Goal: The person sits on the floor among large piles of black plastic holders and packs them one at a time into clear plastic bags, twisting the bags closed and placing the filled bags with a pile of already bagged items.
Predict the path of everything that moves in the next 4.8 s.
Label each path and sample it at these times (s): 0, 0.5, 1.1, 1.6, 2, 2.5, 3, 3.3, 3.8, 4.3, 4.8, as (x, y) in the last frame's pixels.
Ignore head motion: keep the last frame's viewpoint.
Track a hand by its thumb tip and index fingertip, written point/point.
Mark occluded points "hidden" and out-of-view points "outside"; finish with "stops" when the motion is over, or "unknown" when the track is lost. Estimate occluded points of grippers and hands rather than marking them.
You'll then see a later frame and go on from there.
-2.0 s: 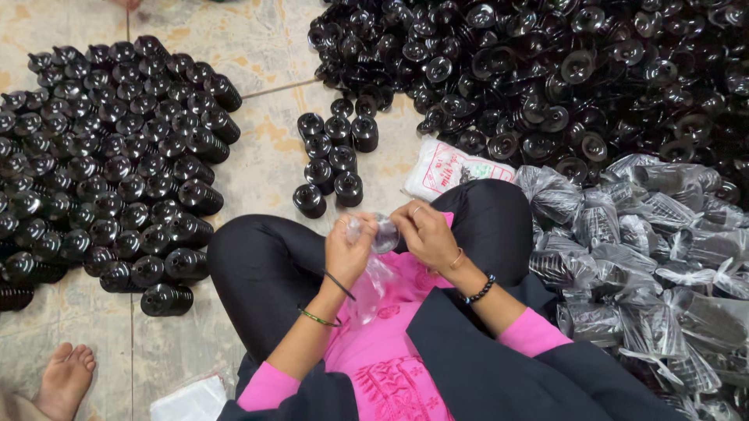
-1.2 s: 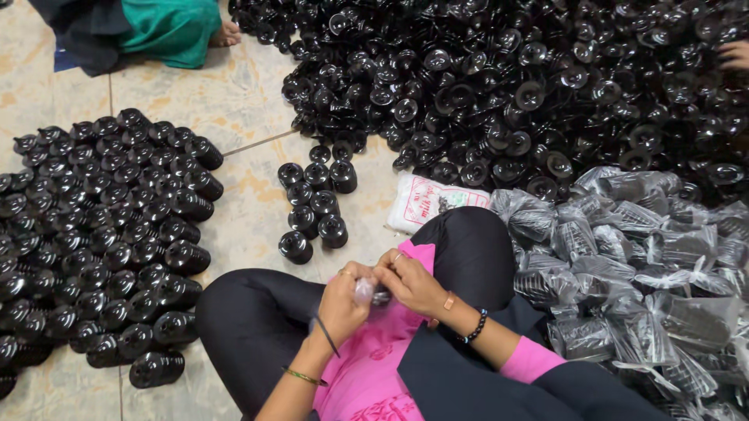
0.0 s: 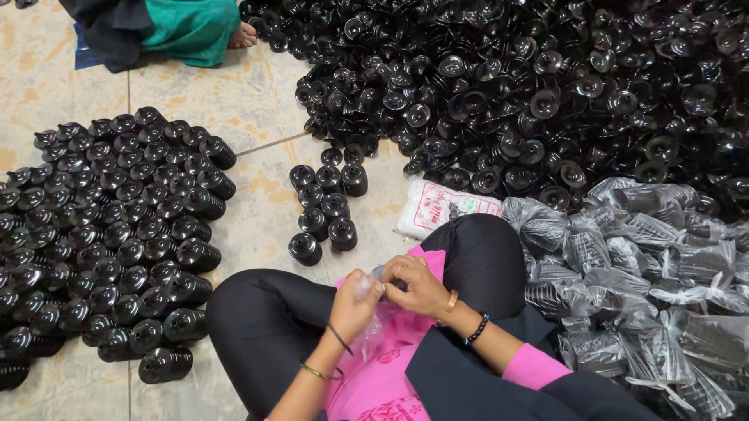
stack of black plastic holders: (384, 281) (374, 277) (595, 292) hidden hidden hidden hidden hidden hidden hidden hidden
stack of black plastic holders: (342, 233) (342, 233) (342, 233) (338, 231) (360, 238) (360, 239) (361, 240) (361, 240) (361, 240) (361, 246) (358, 275)
bunch of clear plastic bags: (366, 330) (368, 331) (273, 290) (325, 283) (319, 294) (354, 275) (362, 294) (359, 310) (313, 363) (361, 288) (339, 293)
clear plastic bag: (380, 278) (374, 276) (593, 285) hidden hidden hidden hidden hidden hidden hidden hidden
clear plastic bag: hidden hidden hidden hidden hidden hidden hidden hidden (378, 330) (362, 248) (360, 269)
left hand: (381, 283)/(375, 286) (362, 276)/(357, 276) (275, 254)/(260, 248) (311, 248)/(295, 237) (311, 231)/(306, 231) (332, 228)/(334, 221) (347, 246)/(351, 248) (353, 254)/(363, 266) (335, 303)/(342, 308) (353, 248)/(345, 244) (349, 224)/(355, 230)
right hand: (387, 288)/(391, 284) (387, 276)/(391, 276) (596, 248)/(600, 250) (329, 245)/(340, 218) (348, 245)/(360, 223) (359, 255)/(360, 252) (372, 241)/(370, 244) (378, 241)/(377, 250) (408, 291)/(405, 294) (377, 255)/(382, 252) (368, 223)/(366, 225)

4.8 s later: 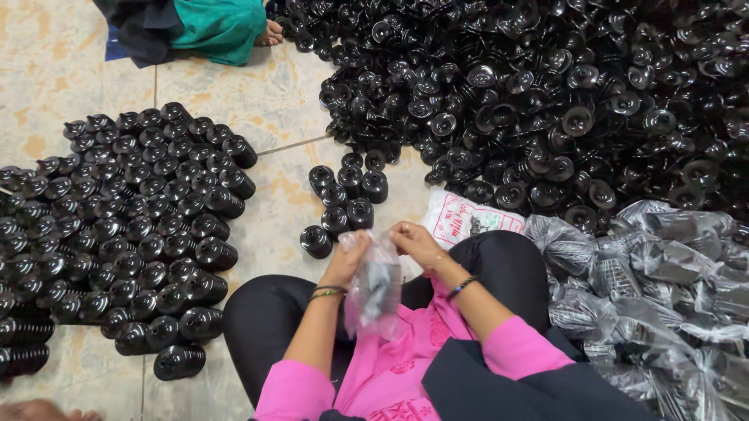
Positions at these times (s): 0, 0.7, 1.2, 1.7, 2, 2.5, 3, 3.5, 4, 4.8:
stack of black plastic holders: (376, 287) (408, 300) (404, 321) (397, 309) (392, 304) (397, 308) (394, 293) (379, 269) (391, 278) (398, 284)
bunch of clear plastic bags: (353, 302) (364, 342) (370, 349) (357, 350) (365, 343) (366, 341) (323, 322) (374, 344) (372, 321) (375, 334)
clear plastic bag: (376, 278) (405, 290) (403, 310) (394, 298) (391, 296) (394, 300) (392, 286) (378, 263) (391, 272) (395, 277)
left hand: (367, 232)/(373, 238) (399, 271)/(400, 278) (401, 285)/(389, 288) (392, 280)/(386, 286) (388, 274)/(382, 281) (389, 275)/(383, 278) (389, 284)/(385, 281) (384, 268)/(380, 275) (383, 266)/(381, 271) (392, 277)/(386, 281)
right hand: (386, 231)/(384, 233) (411, 276)/(413, 271) (404, 296)/(399, 281) (402, 293)/(401, 289) (399, 288)/(402, 285) (397, 286)/(398, 282) (402, 279)/(402, 278) (399, 275)/(402, 272) (398, 290)/(399, 282) (400, 289)/(404, 283)

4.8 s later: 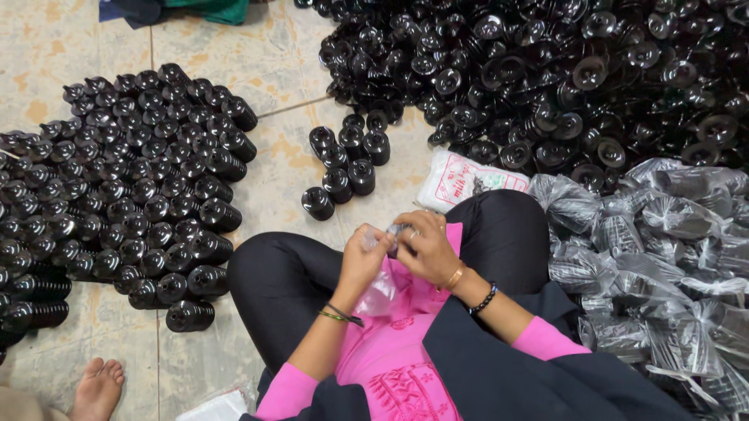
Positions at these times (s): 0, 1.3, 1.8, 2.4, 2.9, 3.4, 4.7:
stack of black plastic holders: (397, 237) (461, 217) hidden hidden hidden hidden hidden
stack of black plastic holders: (376, 147) (376, 147) (376, 147) (396, 188) (395, 213) (395, 213) (399, 222)
bunch of clear plastic bags: (376, 290) (374, 278) (375, 269) (372, 271) (374, 260) (383, 280) (393, 257)
clear plastic bag: (396, 235) (461, 217) hidden hidden hidden hidden hidden
left hand: (393, 236)/(387, 240) (366, 221)/(374, 225) (355, 213)/(369, 221) (363, 218)/(367, 216) (372, 218)/(372, 222) (381, 227)/(376, 245) (378, 216)/(379, 218)
right hand: (400, 246)/(404, 240) (487, 210)/(476, 212) (498, 225)/(503, 213) (385, 184)/(398, 172) (384, 222)/(383, 220) (396, 229)/(393, 233) (408, 217)/(412, 215)

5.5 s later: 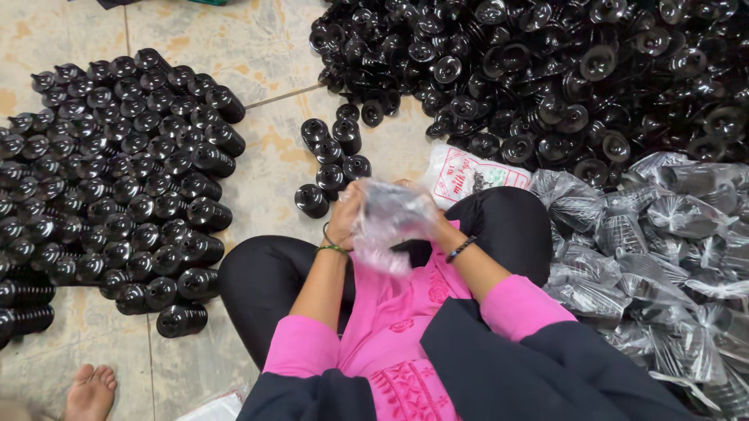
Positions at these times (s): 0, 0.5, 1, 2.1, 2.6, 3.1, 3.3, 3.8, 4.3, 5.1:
stack of black plastic holders: (396, 210) (385, 214) (414, 249) (399, 255) (381, 233) (389, 226) (383, 230) (393, 261) (396, 265) (398, 260)
bunch of clear plastic bags: (379, 251) (330, 275) (368, 282) (378, 282) (367, 286) (357, 304) (344, 287) (354, 306) stops
clear plastic bag: (394, 210) (385, 208) (409, 240) (395, 249) (380, 230) (388, 223) (383, 227) (390, 256) (393, 260) (396, 254)
left hand: (365, 190)/(370, 186) (360, 217)/(353, 219) (399, 238)/(391, 240) (387, 239)/(380, 241) (381, 232)/(375, 235) (364, 230)/(357, 237) (367, 224)/(367, 231) (387, 247)/(381, 249) (386, 244)/(379, 249) (389, 250)/(384, 249)
right hand: (395, 194)/(388, 186) (429, 205)/(430, 203) (407, 221)/(404, 215) (398, 240)/(402, 236) (392, 244)/(393, 230) (412, 223)/(415, 221) (402, 239)/(407, 236) (397, 248)/(394, 240) (394, 252)/(399, 249) (398, 248)/(400, 243)

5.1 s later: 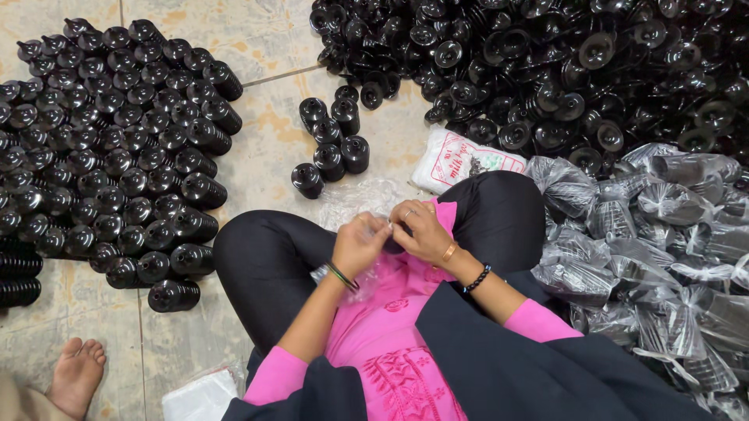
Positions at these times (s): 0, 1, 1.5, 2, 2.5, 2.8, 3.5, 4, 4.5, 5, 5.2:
stack of black plastic holders: (394, 240) (604, 249) (643, 306) stops
stack of black plastic holders: (355, 154) (355, 154) (355, 154) (378, 189) stops
bunch of clear plastic bags: (351, 282) (344, 242) (373, 228) (345, 266) (345, 275) (322, 263) (355, 279) (353, 268) (311, 313) (323, 282) (351, 241)
clear plastic bag: (392, 234) (607, 242) (640, 302) stops
clear plastic bag: (364, 202) (364, 202) (383, 197) (326, 136) (364, 198) (359, 243) (408, 245) (405, 235) (420, 262) (406, 213) (383, 167)
left hand: (385, 231)/(380, 230) (355, 200)/(348, 185) (372, 203)/(374, 203) (349, 218)/(348, 208) (360, 244)/(361, 239) (336, 202)/(333, 177) (374, 199)/(375, 198) (368, 201)/(367, 212) (371, 270)/(362, 274) (354, 216)/(361, 210) (365, 185)/(363, 183)
right hand: (394, 229)/(397, 224) (626, 222)/(627, 222) (408, 180)/(419, 169) (376, 189)/(372, 167) (387, 183)/(376, 180) (384, 199)/(381, 196) (399, 189)/(394, 189) (399, 190)/(398, 195) (418, 232)/(416, 239) (429, 208)/(430, 208) (392, 175)/(396, 178)

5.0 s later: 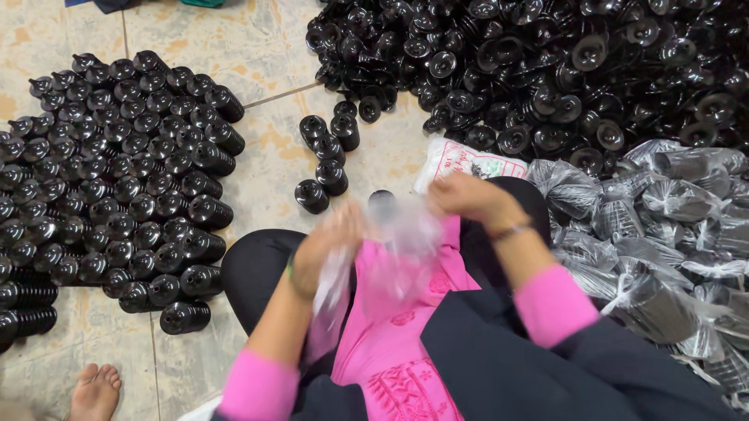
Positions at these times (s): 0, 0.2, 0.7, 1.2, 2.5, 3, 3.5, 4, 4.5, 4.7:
stack of black plastic holders: (382, 207) (382, 207) (382, 200) (382, 210) (420, 267) (407, 273) (400, 260) (383, 244) (410, 275) (407, 256)
bunch of clear plastic bags: (330, 298) (357, 254) (357, 251) (357, 249) (330, 270) (351, 265) (370, 261) (360, 275) hidden hidden
clear plastic bag: (398, 240) (381, 187) (382, 207) (380, 217) (400, 241) (395, 248) (391, 239) (380, 227) (405, 256) (398, 238)
left hand: (357, 231)/(364, 224) (368, 197)/(366, 195) (365, 212)/(360, 208) (365, 181)/(370, 185) (387, 226)/(380, 232) (388, 229)/(380, 232) (382, 225)/(376, 228) (358, 218)/(352, 225) (396, 229)/(387, 231) (389, 226)/(380, 228)
right hand: (431, 218)/(433, 218) (394, 186)/(398, 188) (393, 220)/(391, 213) (396, 180)/(391, 178) (395, 235)/(399, 235) (396, 235)/(396, 235) (395, 227)/(396, 220) (407, 213)/(411, 214) (405, 222)/(404, 221) (400, 236)/(395, 230)

